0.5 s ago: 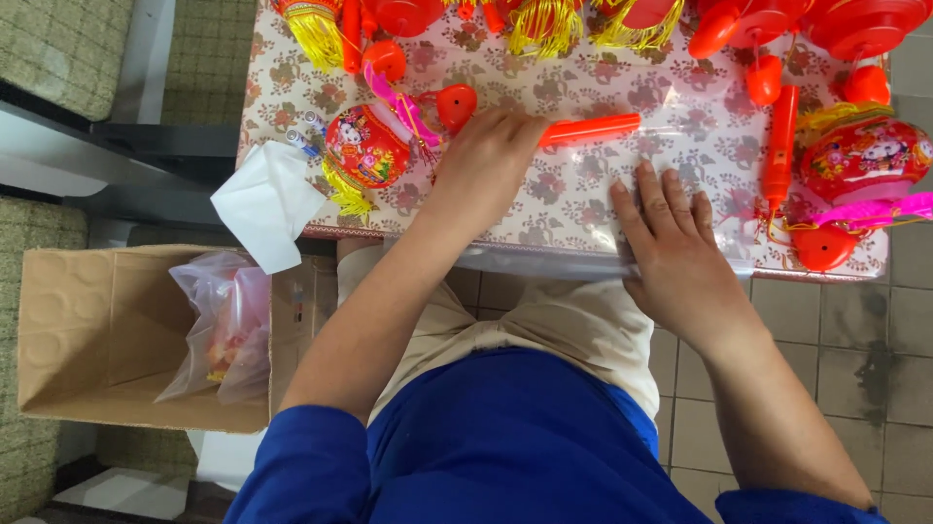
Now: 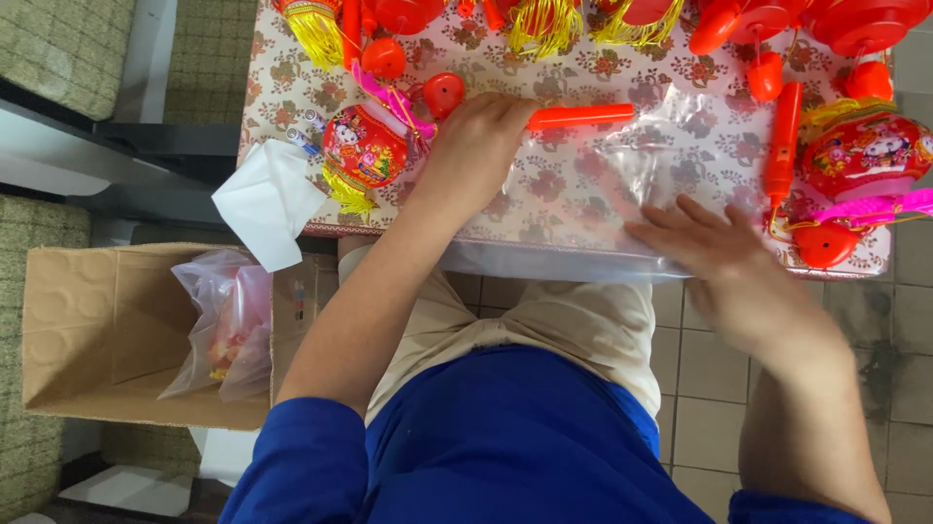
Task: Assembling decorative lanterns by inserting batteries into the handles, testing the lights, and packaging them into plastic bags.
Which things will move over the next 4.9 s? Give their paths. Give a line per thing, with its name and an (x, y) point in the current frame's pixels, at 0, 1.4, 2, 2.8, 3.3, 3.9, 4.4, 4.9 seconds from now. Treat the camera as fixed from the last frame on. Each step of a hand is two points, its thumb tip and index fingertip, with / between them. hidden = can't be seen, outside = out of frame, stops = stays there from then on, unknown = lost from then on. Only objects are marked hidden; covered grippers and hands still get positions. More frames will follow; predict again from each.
clear plastic bag: (583, 204) (654, 227) (478, 290) (338, 357) (339, 372) (347, 362) (307, 364) (346, 385)
red lantern handle stick: (571, 116) (544, 70) stops
left hand: (508, 130)/(536, 112) (497, 197)/(485, 131) (377, 349)/(428, 304) (297, 358)/(278, 365) (328, 304)/(334, 330) (337, 306)/(293, 341) (385, 307)/(373, 340) (307, 395)/(257, 312)
right hand: (703, 273)/(632, 228) (794, 163)/(807, 135) (554, 300)/(520, 257) (353, 289)/(359, 284) (340, 313)/(357, 321) (404, 277)/(382, 268) (321, 348)/(312, 363) (326, 315)/(306, 362)

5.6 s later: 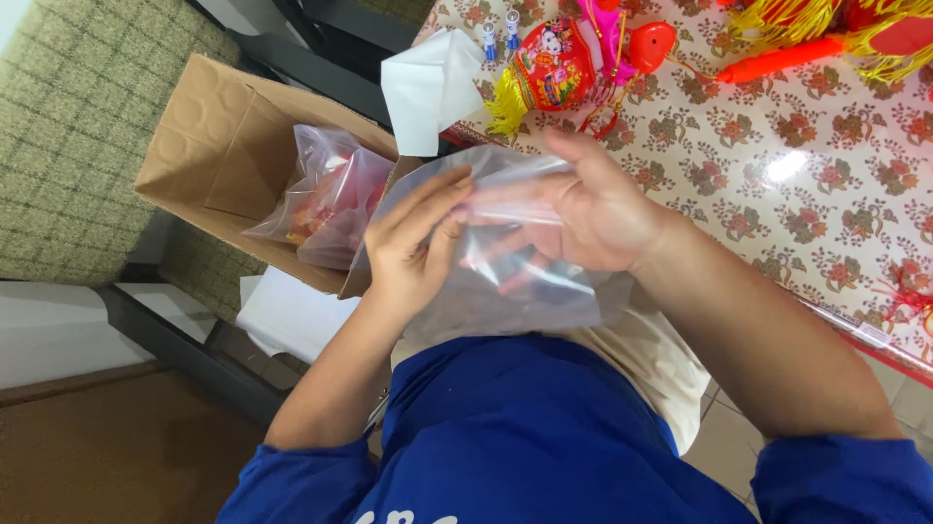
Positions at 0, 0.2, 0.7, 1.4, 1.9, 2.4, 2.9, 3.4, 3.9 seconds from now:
clear plastic bag: (496, 247) (499, 244) (499, 259) (502, 242) (544, 217) (596, 210) (561, 203) (561, 200) (580, 205)
red cartoon lantern with pink top and yellow tassel: (555, 65) (555, 65) (555, 65) (573, 81) (713, 103) (702, 104) (627, 163) (639, 172) (647, 165)
red lantern handle stick: (781, 60) (781, 60) (781, 60) (781, 60) (781, 60) (868, 72) (855, 94) (850, 87) (847, 110)
left hand: (465, 217)/(472, 188) (448, 199)/(462, 184) (459, 213)/(479, 210) (418, 186)/(425, 176) (495, 136)/(500, 131) (560, 143)/(567, 124) (634, 137)/(638, 119) (640, 216)/(640, 125) (641, 211)/(631, 124)
right hand: (551, 134)/(457, 207) (594, 160)/(470, 204) (551, 269)/(508, 269) (630, 40)/(644, 70) (814, 78)/(808, 142) (793, 100)/(787, 139) (677, 157)/(697, 161) (836, 109)/(836, 84) (812, 171)/(866, 131)

